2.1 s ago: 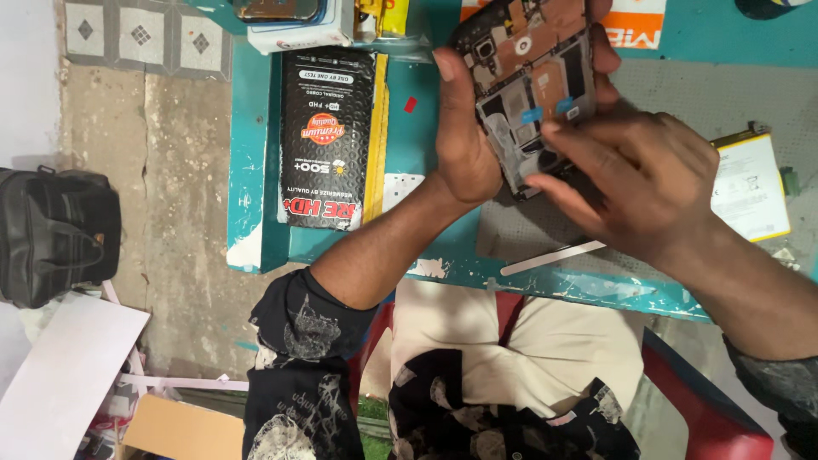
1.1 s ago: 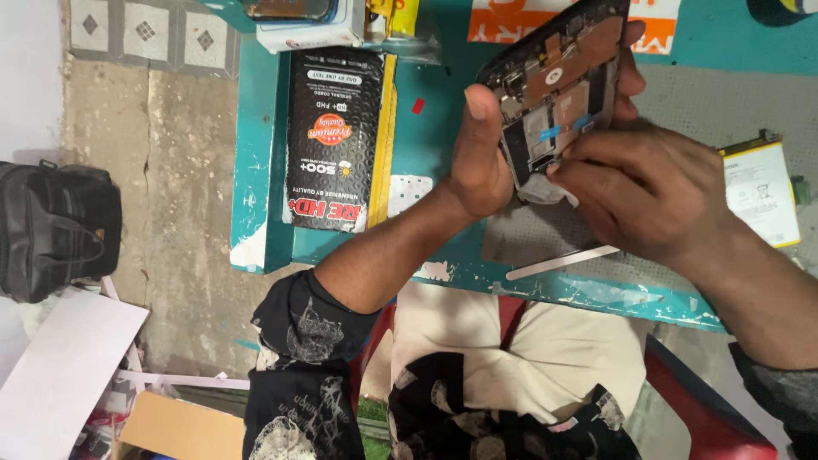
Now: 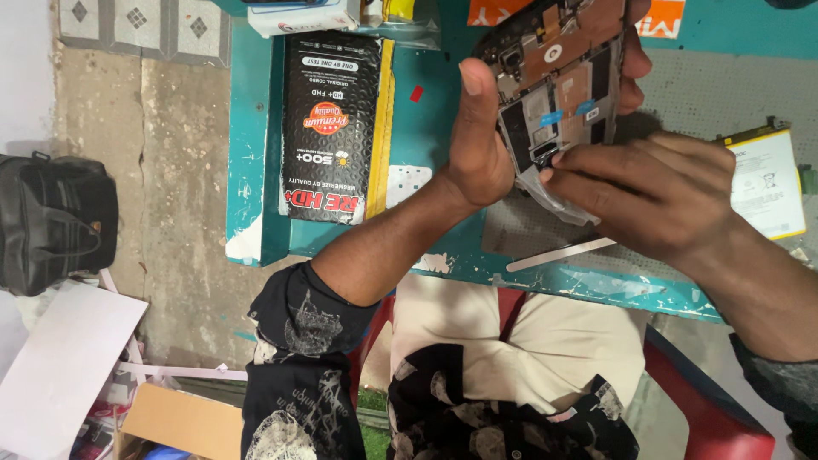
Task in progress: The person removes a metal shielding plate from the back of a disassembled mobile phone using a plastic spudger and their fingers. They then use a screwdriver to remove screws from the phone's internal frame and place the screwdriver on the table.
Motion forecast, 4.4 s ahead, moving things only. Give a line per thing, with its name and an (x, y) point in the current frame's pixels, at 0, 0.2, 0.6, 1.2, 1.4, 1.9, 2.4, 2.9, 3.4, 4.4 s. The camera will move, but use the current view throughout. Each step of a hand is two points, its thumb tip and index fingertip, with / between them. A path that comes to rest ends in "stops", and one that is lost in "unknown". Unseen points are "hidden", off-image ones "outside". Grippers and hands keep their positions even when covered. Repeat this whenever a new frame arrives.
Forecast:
disassembled phone frame: (556, 83) (557, 84) (546, 78) (542, 70) (560, 78) (573, 93) (553, 84) (546, 79) (577, 90) (546, 72)
left hand: (457, 82)/(609, 38) (457, 83)/(609, 43) (444, 68)/(598, 32) (440, 44)/(590, 32) (464, 55)/(611, 26) (487, 67)/(624, 43) (456, 55)/(604, 32) (434, 36)/(597, 25) (500, 97)/(608, 53) (446, 53)/(570, 41)
right hand: (568, 185)/(559, 175) (561, 181)/(554, 176) (565, 175)/(540, 166) (575, 180)/(560, 177) (579, 173)/(567, 164) (553, 172)/(612, 147) (551, 176)/(579, 126) (549, 183)/(608, 148) (540, 201)/(569, 130) (544, 197)/(569, 162)

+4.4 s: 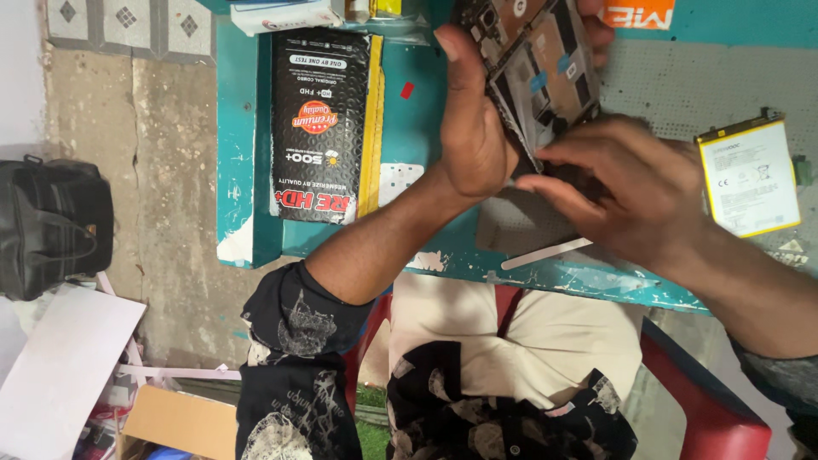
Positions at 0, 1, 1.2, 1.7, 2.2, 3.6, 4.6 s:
left hand: (432, 46)/(558, 31) (405, 14)/(552, 25) (423, 24)/(561, 24) (442, 34)/(581, 38) (443, 37)/(588, 41) (405, 30)/(571, 36) (395, 41)/(558, 31)
right hand: (535, 191)/(560, 156) (574, 146)/(613, 113) (569, 148)/(591, 112) (548, 150)/(551, 120) (549, 153)/(563, 149) (558, 176)/(532, 158) (545, 154)/(535, 149)

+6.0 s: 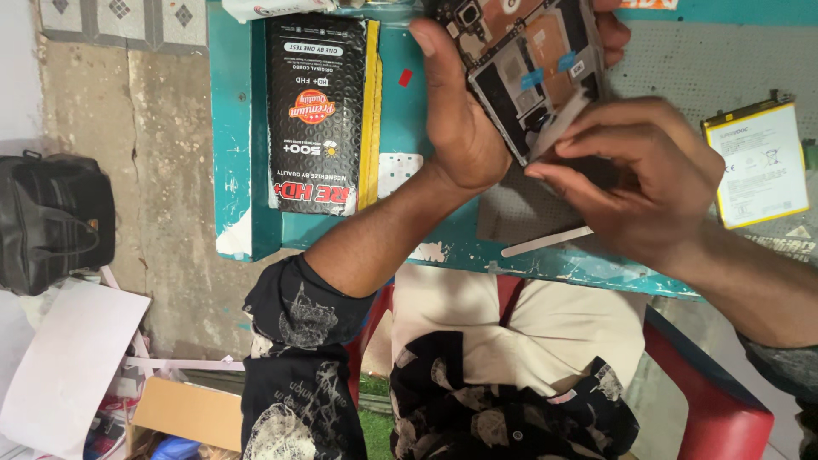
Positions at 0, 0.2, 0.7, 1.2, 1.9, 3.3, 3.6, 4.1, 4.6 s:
disassembled phone frame: (527, 54) (527, 54) (536, 60) (537, 67) (552, 67) (539, 61) stops
left hand: (401, 39)/(558, 21) (400, 43)/(560, 20) (415, 49)/(571, 26) (430, 56)/(579, 20) (447, 48)/(592, 22) (418, 41)/(577, 21) (408, 41)/(573, 22) (408, 43)/(581, 25) (405, 37)/(571, 18)
right hand: (535, 178)/(562, 141) (538, 173)/(550, 158) (545, 149)/(552, 126) (551, 142)/(545, 120) (558, 152)/(577, 120) (527, 163)/(577, 122) (528, 170)/(551, 146) (531, 170)/(533, 151) (541, 169)/(512, 146)

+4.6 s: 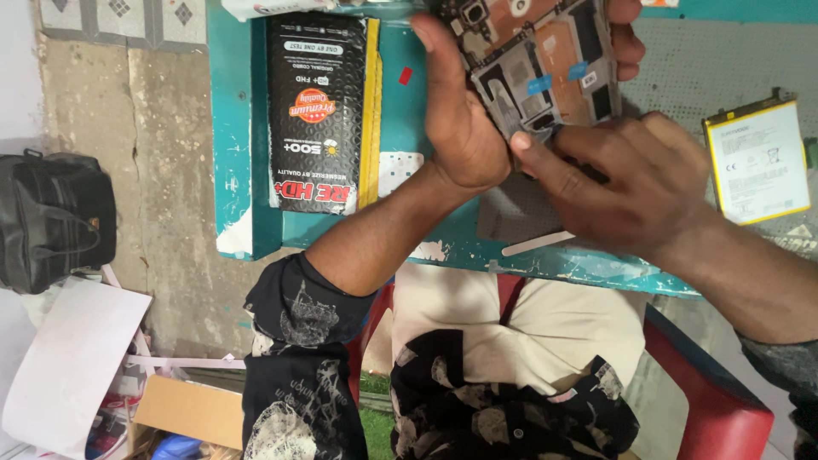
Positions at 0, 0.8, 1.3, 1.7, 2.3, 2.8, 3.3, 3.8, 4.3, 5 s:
disassembled phone frame: (537, 61) (547, 66) (566, 71) (562, 68) (563, 57) (557, 56) (568, 57) (584, 71) (550, 38) (532, 34)
left hand: (404, 36)/(572, 16) (431, 48)/(590, 14) (462, 52)/(610, 12) (453, 46)/(606, 4) (456, 23)/(609, 5) (444, 9)/outside (453, 15)/(610, 5) (475, 30)/(614, 14) outside outside
right hand: (541, 168)/(512, 146) (525, 175)/(527, 137) (524, 177)/(534, 98) (535, 167)/(564, 76) (533, 156)/(556, 89) (526, 172)/(536, 118) (522, 198)/(536, 120) (530, 194)/(545, 114) (504, 211)/(522, 125) (528, 180)/(537, 137)

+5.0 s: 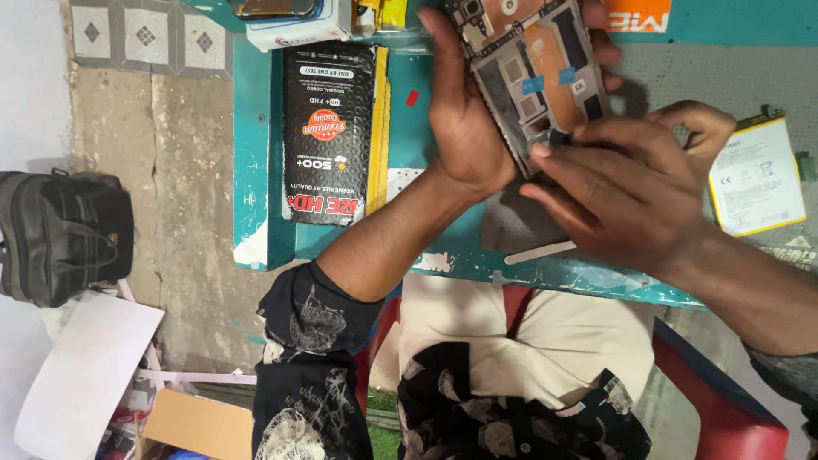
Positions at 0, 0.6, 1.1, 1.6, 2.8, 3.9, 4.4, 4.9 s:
disassembled phone frame: (530, 61) (538, 65) (527, 56) (519, 58) (539, 73) (532, 74) (608, 2) outside
left hand: (415, 19)/(562, 13) (416, 23)/(566, 27) (399, 28)/(559, 1) (399, 35)/(551, 18) (423, 44)/(573, 29) (415, 38)/(567, 7) (578, 87)/(579, 31) (582, 89)/(580, 24)
right hand: (529, 195)/(537, 154) (530, 196)/(543, 140) (532, 182)/(547, 113) (522, 194)/(537, 122) (529, 181)/(527, 145) (578, 153)/(592, 75) (626, 102)/(617, 76) (632, 104)/(627, 73)

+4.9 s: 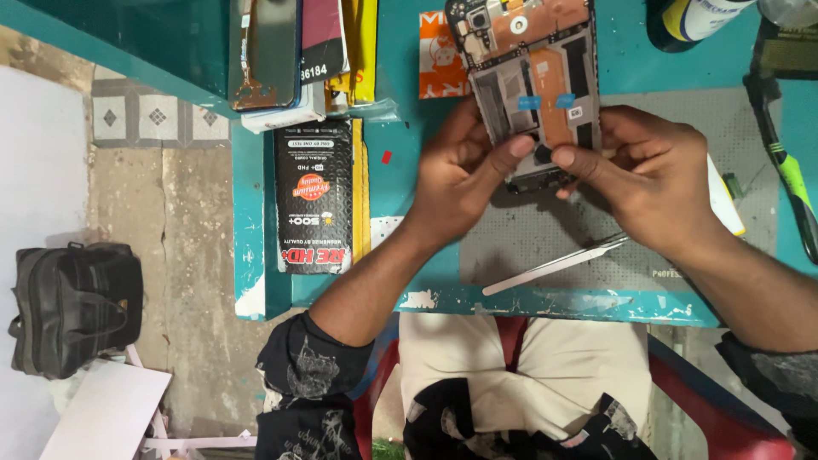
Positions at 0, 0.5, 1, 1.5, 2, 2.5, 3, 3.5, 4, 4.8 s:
disassembled phone frame: (534, 77) (520, 125) (536, 139) (545, 123) (527, 167) (529, 180) (503, 217) (538, 290) (548, 292) (546, 303)
green and black toothbrush: (782, 160) (782, 160) (782, 160) (782, 160) (782, 160) (782, 160) (782, 160) outside (785, 279) (680, 308)
left hand: (522, 147)/(515, 97) (535, 150)/(538, 140) (548, 166)/(549, 135) (525, 154)/(489, 61) (450, 118)/(522, 93) (480, 131)/(506, 133) (451, 135)/(476, 133) (532, 200)/(531, 215) (533, 220)/(540, 229) (532, 225)/(538, 237)
right hand: (565, 156)/(559, 131) (566, 143)/(588, 122) (591, 131)/(598, 126) (565, 167)/(605, 154) (541, 168)/(593, 109) (557, 174)/(585, 131) (571, 199)/(573, 154) (769, 165)/outside (807, 209)/(761, 182) (568, 246)/(575, 234)

